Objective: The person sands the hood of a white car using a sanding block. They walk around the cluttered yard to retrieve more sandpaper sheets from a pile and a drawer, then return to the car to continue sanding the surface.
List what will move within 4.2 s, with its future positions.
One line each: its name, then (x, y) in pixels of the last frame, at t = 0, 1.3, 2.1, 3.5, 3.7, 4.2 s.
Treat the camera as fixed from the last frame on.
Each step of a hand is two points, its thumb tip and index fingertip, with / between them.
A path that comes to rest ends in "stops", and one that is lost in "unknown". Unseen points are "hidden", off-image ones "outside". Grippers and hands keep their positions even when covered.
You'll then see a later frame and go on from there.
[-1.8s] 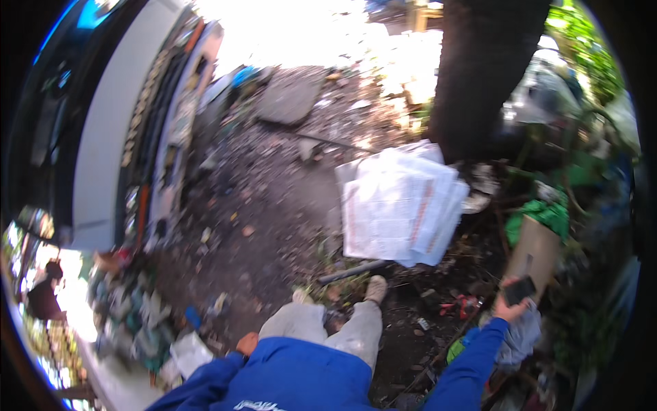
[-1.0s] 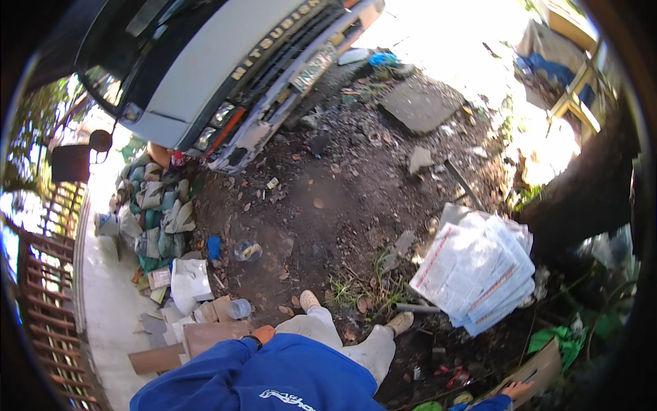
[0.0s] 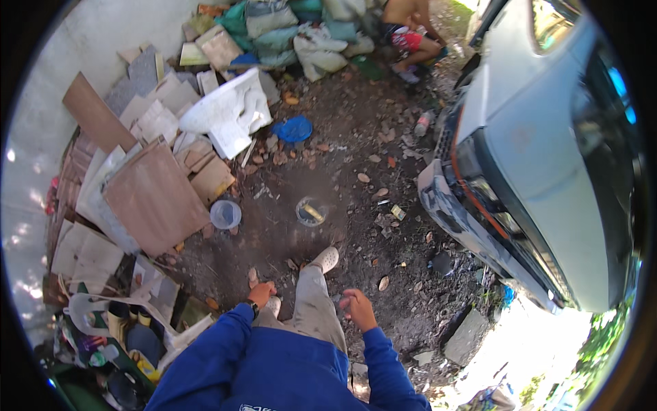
folded sandpaper piece, black with tan backing: (313, 213) (321, 216) (316, 190) (352, 69) (381, 64) (413, 83)
left hand: (272, 286)/(274, 291) (320, 219)/(322, 222) (306, 191)/(307, 194) (351, 61)/(354, 65) (380, 58)/(382, 62) (418, 78)/(419, 83)
right hand: (351, 297)/(346, 297) (321, 224)/(322, 224) (323, 194)/(326, 196) (361, 66)/(361, 68) (389, 61)/(390, 64) (429, 85)/(424, 91)

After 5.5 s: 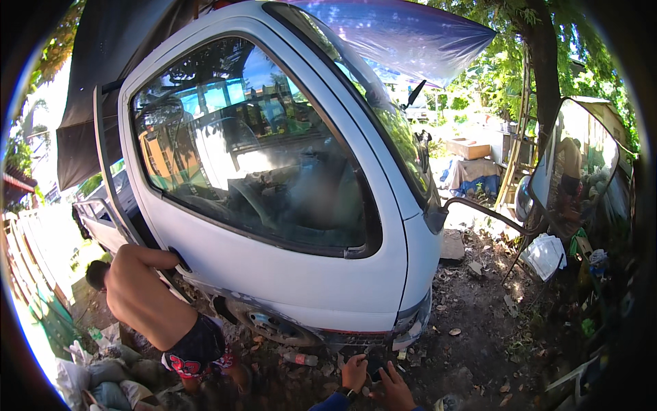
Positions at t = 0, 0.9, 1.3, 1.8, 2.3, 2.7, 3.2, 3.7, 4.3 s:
folded sandpaper piece, black with tan backing: (375, 366) (444, 396) outside outside (443, 390) (439, 355) (426, 283) (426, 336) (447, 359)
left hand: (366, 361)/(363, 356) (428, 403)/(428, 402) outside outside/(390, 407) (421, 185)/(430, 160) (414, 196)/(427, 170) (416, 188)/(433, 169) (417, 258)/(432, 243) (443, 361)/(446, 362)
right hand: (380, 387)/(383, 372) (451, 397)/(442, 387) (452, 410)/outside outside (433, 262)/(449, 258) (443, 276)/(449, 276) (423, 286)/(431, 275) (433, 335)/(431, 326) (451, 367)/(450, 367)

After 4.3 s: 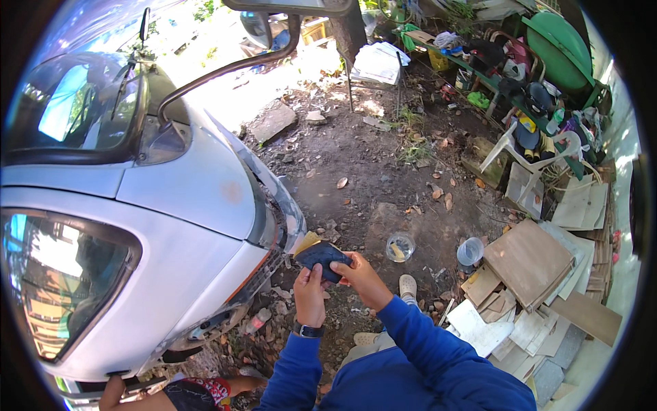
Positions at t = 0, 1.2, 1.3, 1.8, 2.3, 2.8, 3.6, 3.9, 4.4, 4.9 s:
folded sandpaper piece, black with tan backing: (321, 257) (277, 234) (282, 198) (250, 195) (218, 192) (229, 198) (212, 195) (205, 194) (213, 143) (208, 173)
left hand: (317, 265)/(323, 262) (230, 244)/(227, 233) (188, 227)/(180, 203) (79, 183)/(64, 151) (70, 190)/(55, 154) (71, 192)/(55, 155) (73, 186)/(58, 150) (75, 196)/(59, 163) (83, 187)/(68, 155) (76, 197)/(59, 168)
right hand: (333, 263)/(336, 257) (282, 236)/(273, 221) (277, 205)/(278, 189) (235, 176)/(243, 178) (214, 196)/(225, 186) (220, 207)/(233, 191) (229, 188)/(234, 177) (200, 196)/(205, 177) (210, 146)/(210, 134) (207, 170)/(211, 164)

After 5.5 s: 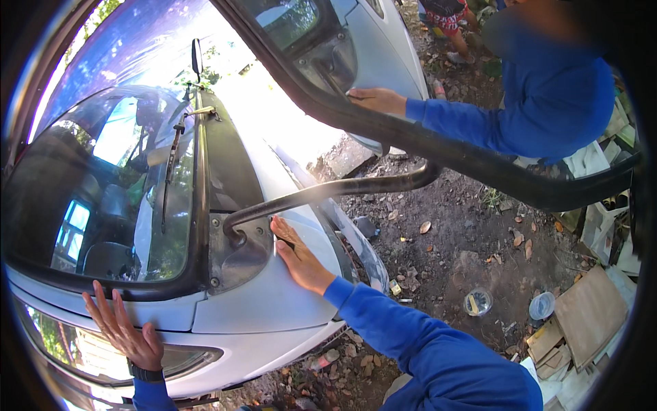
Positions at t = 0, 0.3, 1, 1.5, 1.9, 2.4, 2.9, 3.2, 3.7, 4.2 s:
folded sandpaper piece, black with tan backing: (282, 239) (280, 236) (294, 235) (333, 235) (339, 232) (307, 271) (335, 274) (316, 273) (340, 275) (301, 280)
right hand: (278, 245)/(274, 225) (275, 242)/(271, 221) (290, 236)/(290, 219) (324, 240)/(328, 230) (335, 231)/(338, 222) (296, 290)/(311, 262) (323, 286)/(338, 263) (309, 297)/(323, 267) (326, 287)/(343, 267) (296, 316)/(301, 284)

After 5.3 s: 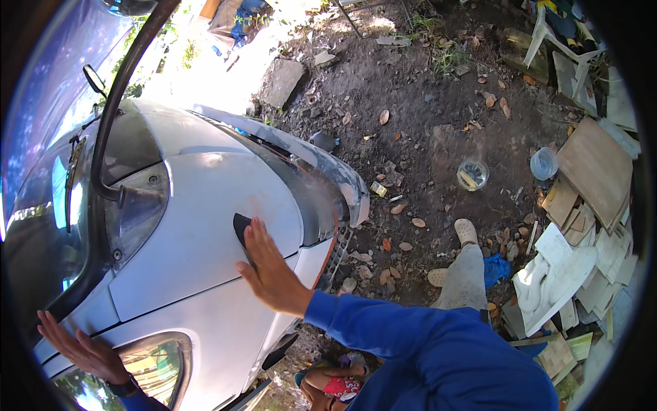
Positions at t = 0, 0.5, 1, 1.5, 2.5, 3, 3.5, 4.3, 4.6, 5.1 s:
folded sandpaper piece, black with tan backing: (243, 231) (268, 207) (282, 203) (257, 176) (243, 186) (248, 222) (432, 203) (489, 169) hidden hidden
right hand: (240, 264)/(250, 225) (257, 233)/(273, 207) (267, 226)/(283, 200) (244, 198)/(256, 168) (241, 214)/(245, 178) (247, 249)/(250, 211) (435, 202)/(435, 202) (527, 189)/(531, 193) (559, 167)/(561, 175) (565, 69)/(566, 77)

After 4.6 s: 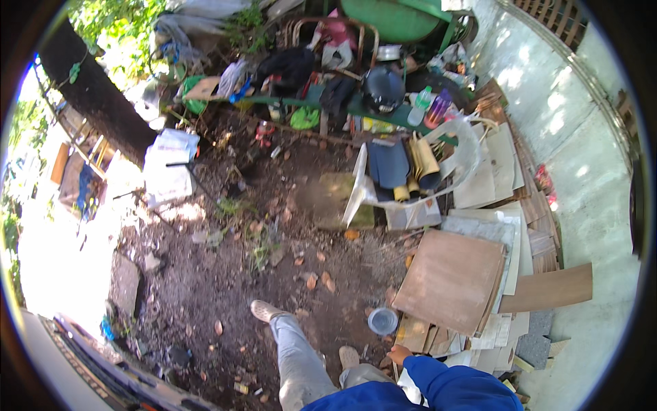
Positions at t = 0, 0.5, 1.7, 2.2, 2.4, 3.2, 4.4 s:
left hand: (276, 393)/(278, 393) (222, 279)/(224, 283) (275, 273)/(273, 276) (277, 279)/(275, 282) (284, 273)/(283, 275) (383, 171)/(383, 175) (393, 171)/(393, 177)
right hand: (386, 354)/(391, 352) (375, 273)/(379, 277) (432, 172)/(433, 171) (414, 166)/(417, 161) (404, 171)/(407, 167) (390, 174)/(390, 168) (401, 175)/(398, 176)

